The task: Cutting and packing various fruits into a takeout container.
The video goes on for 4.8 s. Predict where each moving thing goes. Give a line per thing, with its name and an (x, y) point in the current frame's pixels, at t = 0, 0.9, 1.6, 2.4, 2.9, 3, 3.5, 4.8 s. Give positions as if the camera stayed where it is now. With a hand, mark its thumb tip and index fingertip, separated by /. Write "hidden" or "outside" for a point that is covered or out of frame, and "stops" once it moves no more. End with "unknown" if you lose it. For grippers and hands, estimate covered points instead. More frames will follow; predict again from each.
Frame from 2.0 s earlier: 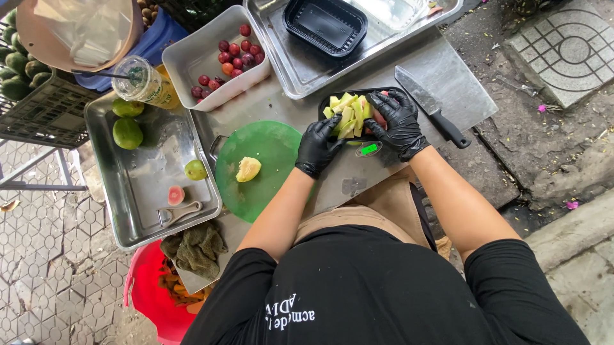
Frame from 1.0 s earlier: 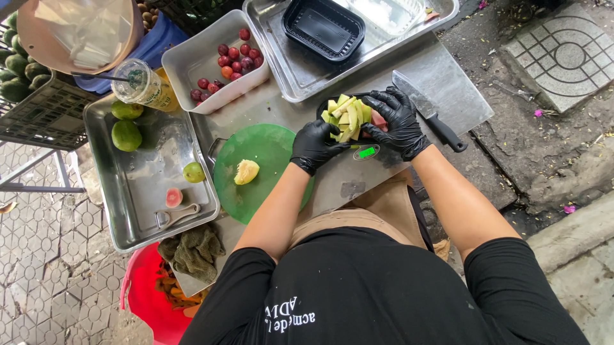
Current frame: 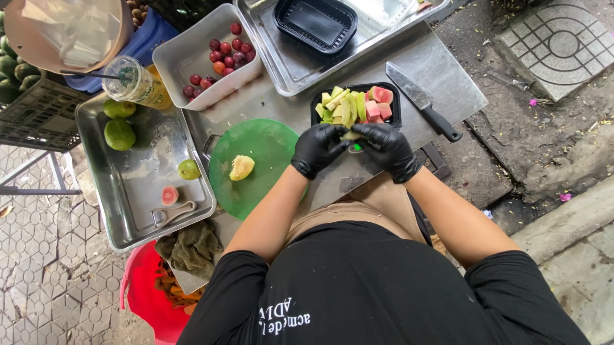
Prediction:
clear plastic lid: (386, 8) (386, 8) (386, 8) (386, 8) outside outside outside outside
green fruit slice: (351, 136) (363, 78) (353, 92) hidden hidden hidden hidden hidden
left hand: (347, 144)/(344, 130) (359, 126)/(335, 84) (357, 125)/(339, 88) (357, 134)/(332, 89) (354, 139)/(324, 93) (354, 138)/(324, 94) (352, 142)/(323, 99) (338, 147)/(309, 113)
right hand: (360, 142)/(357, 124) (371, 83)/(367, 70) (361, 90)/(356, 86) (373, 24)/(374, 16) (376, 25)/(381, 25) (374, 24)/(380, 25) (374, 18)/(376, 19) outside

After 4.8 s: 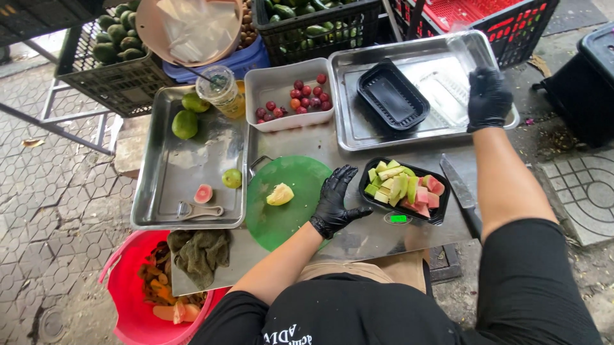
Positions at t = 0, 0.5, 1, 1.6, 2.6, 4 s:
clear plastic lid: (470, 77) (391, 195) (415, 165) (393, 178) (402, 173) (405, 175)
black takeout container of cut fruit: (405, 190) (405, 190) (405, 190) (396, 175) stops
left hand: (369, 210)/(354, 170) (366, 188)/(367, 171) (343, 173)/(342, 159) (354, 174)/(354, 167) (364, 176)/(361, 172) (425, 204)/(438, 171)
right hand: (469, 79)/(474, 77) (423, 177)/(430, 161) (415, 185)/(429, 132) (394, 194)/(386, 149) (381, 191)/(371, 158) (440, 176)/(437, 174)

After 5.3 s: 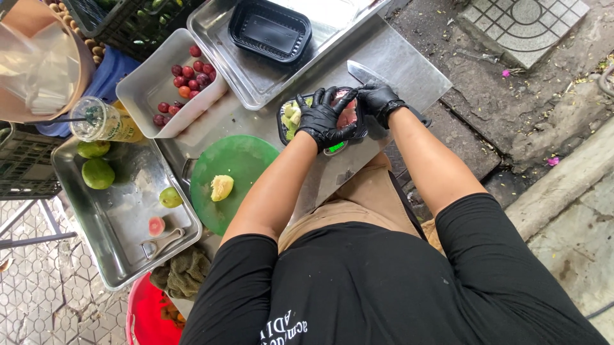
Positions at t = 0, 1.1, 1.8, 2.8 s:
left hand: (354, 131)/(355, 94) (349, 136)/(351, 97) (345, 132)/(343, 91) (323, 127)/(305, 90)
right hand: (356, 91)/(353, 91) (353, 94)/(353, 99) (349, 90)/(347, 92) (356, 123)/(352, 121)

